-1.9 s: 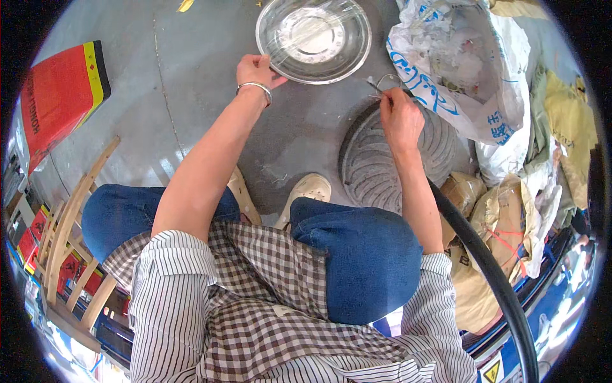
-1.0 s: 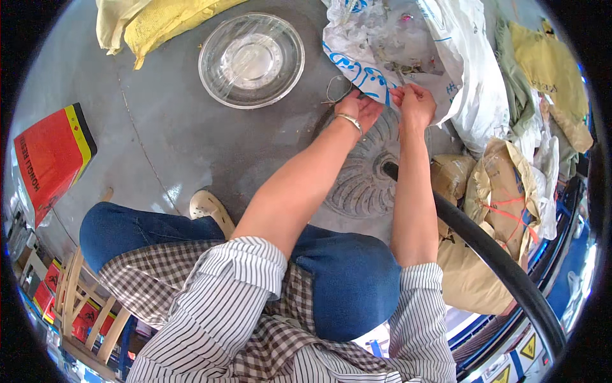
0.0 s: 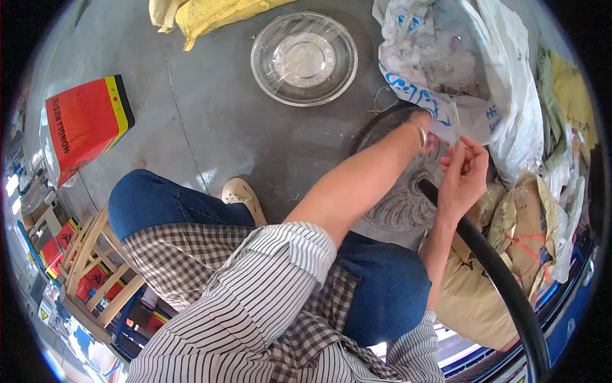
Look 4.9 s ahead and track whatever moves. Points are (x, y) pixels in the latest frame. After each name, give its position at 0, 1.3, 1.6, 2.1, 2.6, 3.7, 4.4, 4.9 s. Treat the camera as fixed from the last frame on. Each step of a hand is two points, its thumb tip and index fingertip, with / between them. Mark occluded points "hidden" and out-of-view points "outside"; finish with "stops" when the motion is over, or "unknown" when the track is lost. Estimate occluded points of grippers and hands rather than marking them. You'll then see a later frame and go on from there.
stainless steel bowl with tape across it: (304, 59) (274, 61) (235, 92) (133, 173) (47, 297) outside outside outside
small metal strip: hidden (331, 18) (315, 48) (216, 90) hidden outside outside outside
white woven sack with blue print: (445, 72) (350, 31) (350, 31) (350, 31) (350, 31) hidden hidden hidden
left hand: (432, 118)/(435, 123) (241, 66)/(251, 62) (211, 88)/(224, 84) (135, 155)/(152, 145) (56, 263)/(66, 240) outside outside outside/(177, 382)
right hand: (457, 142)/(455, 140) (341, 26)/(341, 28) (326, 60)/(325, 60) (227, 109)/(230, 103) unknown

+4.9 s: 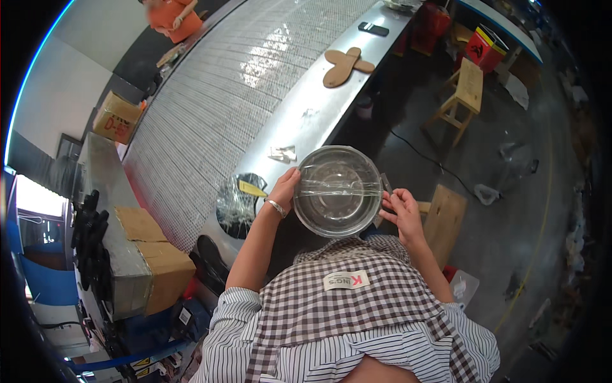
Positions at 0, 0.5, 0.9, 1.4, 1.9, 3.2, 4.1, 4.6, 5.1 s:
stainless steel bowl with tape across it: (338, 191) (324, 133) (316, 99) (322, 91) (322, 94) (321, 102) stops
small metal strip: (386, 183) (364, 135) (350, 103) (357, 96) (359, 91) (345, 61) (343, 65) (347, 43) (362, 47)
brown insole: (341, 68) (341, 68) (341, 68) (341, 68) (341, 68) (346, 75) (347, 78) (346, 73) (353, 75)
brown insole: (356, 63) (356, 63) (356, 63) (356, 63) (356, 63) (339, 60) (366, 58) (350, 54) (355, 59)
left hand: (299, 171)/(305, 169) (289, 110)/(296, 113) (290, 78)/(294, 82) (302, 71)/(304, 75) (298, 75)/(300, 83) (295, 79)/(297, 85) (293, 81)/(295, 87) (297, 78)/(299, 86) (297, 77)/(300, 86)
right hand: (394, 194)/(391, 194) (372, 139)/(368, 141) (356, 105)/(353, 107) (362, 98)/(359, 101) (365, 95)/(361, 97) (362, 69)/(352, 58) (362, 73)/(351, 65) (352, 62)/(345, 49) (356, 63)/(363, 57)

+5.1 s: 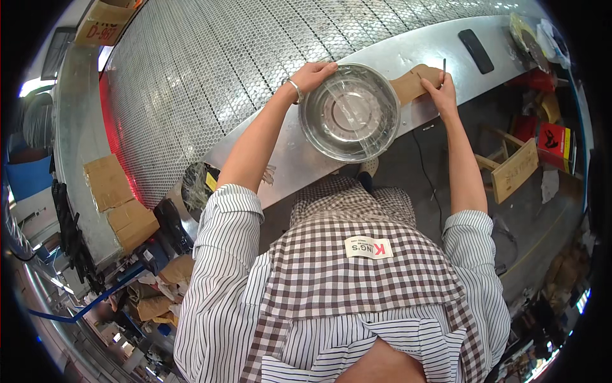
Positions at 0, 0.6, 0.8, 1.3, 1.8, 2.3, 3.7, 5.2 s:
stainless steel bowl with tape across it: (349, 113) (340, 121) (333, 125) (330, 133) (325, 143) (324, 148) (307, 181) (210, 276)
small metal strip: (444, 67) (451, 80) (441, 84) (413, 97) (408, 105) (417, 107) hidden hidden
brown insole: (409, 86) (407, 92) (404, 95) (403, 111) (400, 122) (401, 128) (386, 123) (386, 123)
brown insole: (426, 72) (423, 77) (420, 78) (411, 89) (411, 89) (411, 89) (364, 80) (346, 101)
left hand: (336, 65)/(337, 71) (318, 69)/(321, 73) (316, 71)/(321, 75) (307, 76)/(315, 78) (315, 80)/(320, 83) (311, 78)/(314, 78) (282, 103)/(287, 97) (204, 212)/(205, 207)
right hand: (422, 80)/(435, 77) (428, 90)/(443, 85) (427, 102)/(433, 79) (421, 120)/(420, 103) (405, 131)/(411, 111) (403, 136)/(416, 117) (379, 81)/(371, 69) (305, 177)/(308, 172)

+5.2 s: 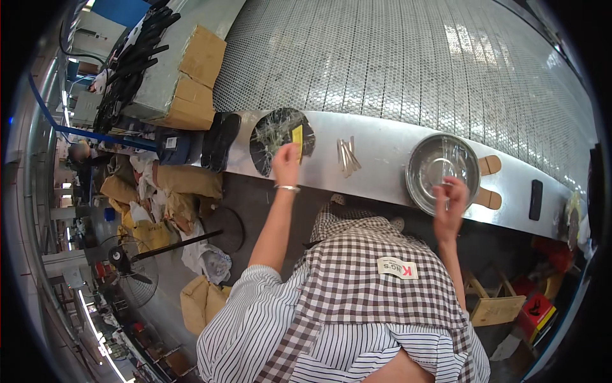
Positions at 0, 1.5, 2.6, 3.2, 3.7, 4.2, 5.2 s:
small metal strip: hidden (337, 124) (457, 246) (459, 244) (463, 243) (446, 224) (407, 185)
black glue-streaked round cover: (277, 137) (289, 124) (433, 171) (439, 172) (443, 168) stops
yellow flat brush: (297, 141) (322, 118) (451, 216) (460, 217) (463, 217) (411, 162) (393, 109)
left hand: (296, 147)/(298, 145) (257, 133)/(256, 125) (425, 128)/(429, 122) (429, 131)/(430, 130) (424, 125)/(432, 117) (403, 184)/(413, 190) (397, 118)/(399, 125)
right hand: (439, 189)/(443, 187) (322, 139)/(333, 145) (438, 226)/(433, 236) (446, 226)/(442, 236) (450, 225)/(445, 235) (400, 186)/(400, 200) (400, 197)/(400, 206)

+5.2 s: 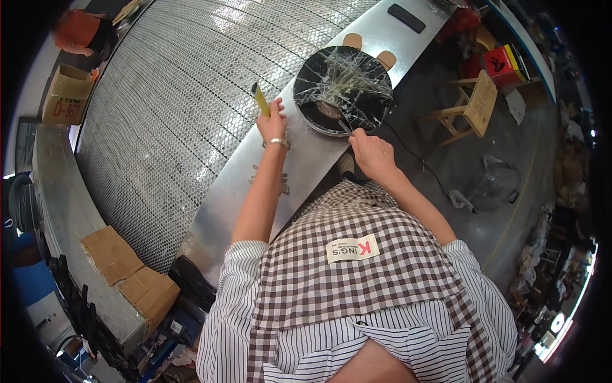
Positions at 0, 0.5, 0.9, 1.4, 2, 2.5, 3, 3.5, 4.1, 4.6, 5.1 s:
small metal strip: (345, 126) (344, 133) (337, 131) (331, 130) (336, 132) (334, 132) (343, 131) (330, 134) (334, 133) (331, 135) (321, 126)
yellow flat brush: (261, 101) (294, 68) (296, 69) (295, 69) (296, 70) (294, 71) (293, 72) stops
left hand: (274, 101)/(281, 103) (297, 76)/(294, 83) (299, 79)/(292, 84) stops
right hand: (354, 139)/(360, 143) (353, 139)/(353, 148) (346, 139)/(345, 148) (342, 136)/(336, 144) (347, 138)/(347, 146) (346, 136)/(349, 142) (358, 138)/(361, 139) (341, 141)/(341, 149) (347, 134)/(350, 140) (352, 140)/(348, 138) (342, 134)/(336, 130)

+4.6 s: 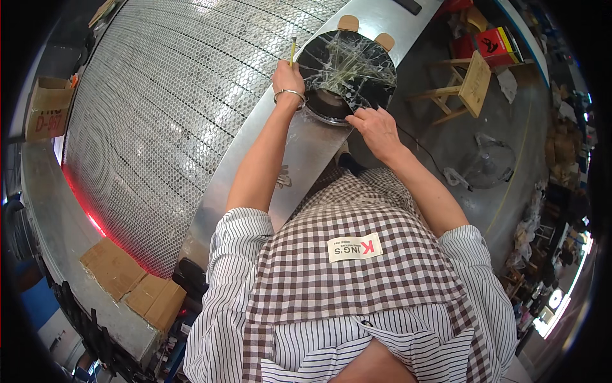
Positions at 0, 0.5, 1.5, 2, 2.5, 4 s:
small metal strip: (338, 120) (328, 111) (325, 112) (344, 122) (334, 122) (330, 125)
right hand: (360, 126)/(356, 123) (351, 120)/(344, 116) (349, 123)/(341, 117) (365, 129)/(363, 127) (355, 127)/(349, 124) (352, 127)/(345, 126)

